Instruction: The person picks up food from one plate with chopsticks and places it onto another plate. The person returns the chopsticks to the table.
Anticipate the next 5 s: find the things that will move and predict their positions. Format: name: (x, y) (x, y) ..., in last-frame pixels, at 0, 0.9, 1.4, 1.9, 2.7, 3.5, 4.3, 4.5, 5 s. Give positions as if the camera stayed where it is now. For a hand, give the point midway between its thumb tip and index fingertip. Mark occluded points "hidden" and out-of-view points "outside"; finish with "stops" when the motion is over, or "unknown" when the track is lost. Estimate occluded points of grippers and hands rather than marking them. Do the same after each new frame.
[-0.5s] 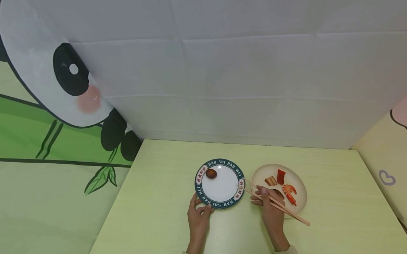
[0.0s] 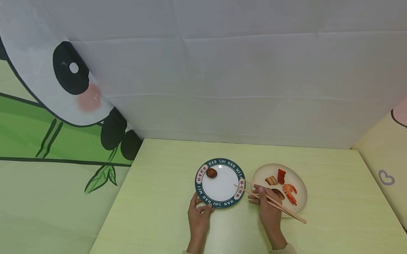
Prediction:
pair of wooden chopsticks: (272, 202) (265, 199) (259, 199) (255, 197) (252, 196) (249, 194) (247, 193) (246, 192) (243, 191)
right hand: (250, 185) (244, 185) (239, 185) (235, 184) (232, 183) (230, 183) (226, 182) stops

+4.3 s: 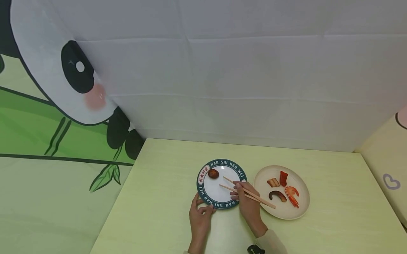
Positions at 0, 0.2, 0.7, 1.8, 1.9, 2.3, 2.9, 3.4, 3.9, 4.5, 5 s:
pair of wooden chopsticks: (249, 194) (247, 193) (245, 192) (241, 188) (240, 188) (239, 188) (237, 188) (234, 186) (231, 185) stops
right hand: (228, 182) (227, 182) (226, 181) (221, 178) (221, 178) (221, 178) (219, 177) (217, 175) (214, 177) stops

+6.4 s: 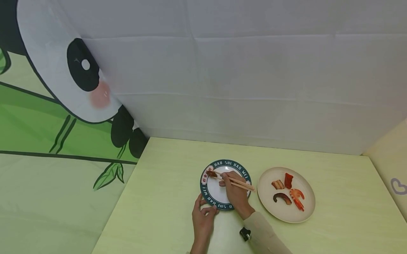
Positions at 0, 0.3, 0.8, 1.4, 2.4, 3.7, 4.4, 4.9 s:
pair of wooden chopsticks: (231, 181) (233, 182) (243, 186) (251, 191) (259, 195) (267, 199) stops
round brown mushroom-like food piece: (212, 174) (213, 175) (219, 177) (225, 178) (230, 181) (236, 182) stops
right hand: (215, 174) (217, 175) (225, 178) (233, 181) (240, 184) (247, 186) stops

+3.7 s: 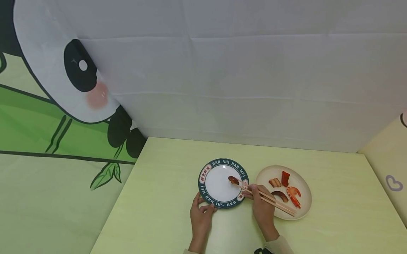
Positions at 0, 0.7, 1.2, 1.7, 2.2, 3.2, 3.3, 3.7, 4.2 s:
pair of wooden chopsticks: (263, 197) (265, 198) (265, 198) (265, 198) (266, 198) (273, 197) (274, 197) (278, 198) (283, 198)
round brown mushroom-like food piece: (233, 181) (235, 181) (234, 180) (234, 180) (236, 180) (241, 177) (243, 178) (246, 178) (250, 176)
right hand: (244, 184) (246, 185) (246, 185) (246, 184) (247, 185) (253, 183) (254, 183) (258, 183) (263, 183)

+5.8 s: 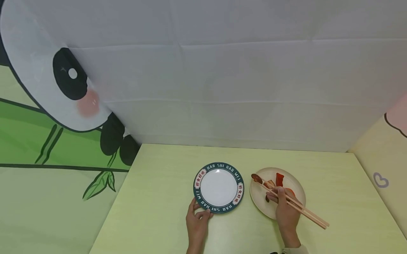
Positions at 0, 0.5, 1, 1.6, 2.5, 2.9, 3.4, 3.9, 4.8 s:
pair of wooden chopsticks: (291, 202) (294, 204) (297, 204) (300, 204) (304, 201) (303, 198) (300, 196) (299, 195) (296, 194)
round brown mushroom-like food piece: (257, 179) (260, 179) (263, 179) (266, 178) (271, 176) stops
right hand: (271, 185) (273, 187) (277, 187) (280, 187) (283, 184) (283, 182) (281, 180) stops

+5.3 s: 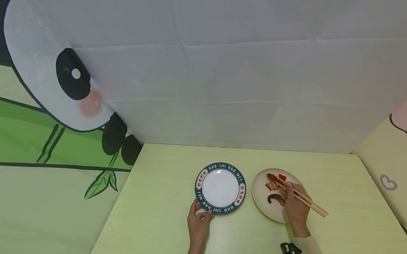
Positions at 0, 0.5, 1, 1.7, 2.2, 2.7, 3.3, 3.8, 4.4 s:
pair of wooden chopsticks: (299, 196) (298, 197) (298, 197) (298, 200) (304, 202) (309, 205) (313, 207) (314, 209) (310, 208)
right hand: (279, 182) (279, 181) (278, 182) (279, 183) (284, 186) (289, 187) (293, 188) (293, 189) (287, 189)

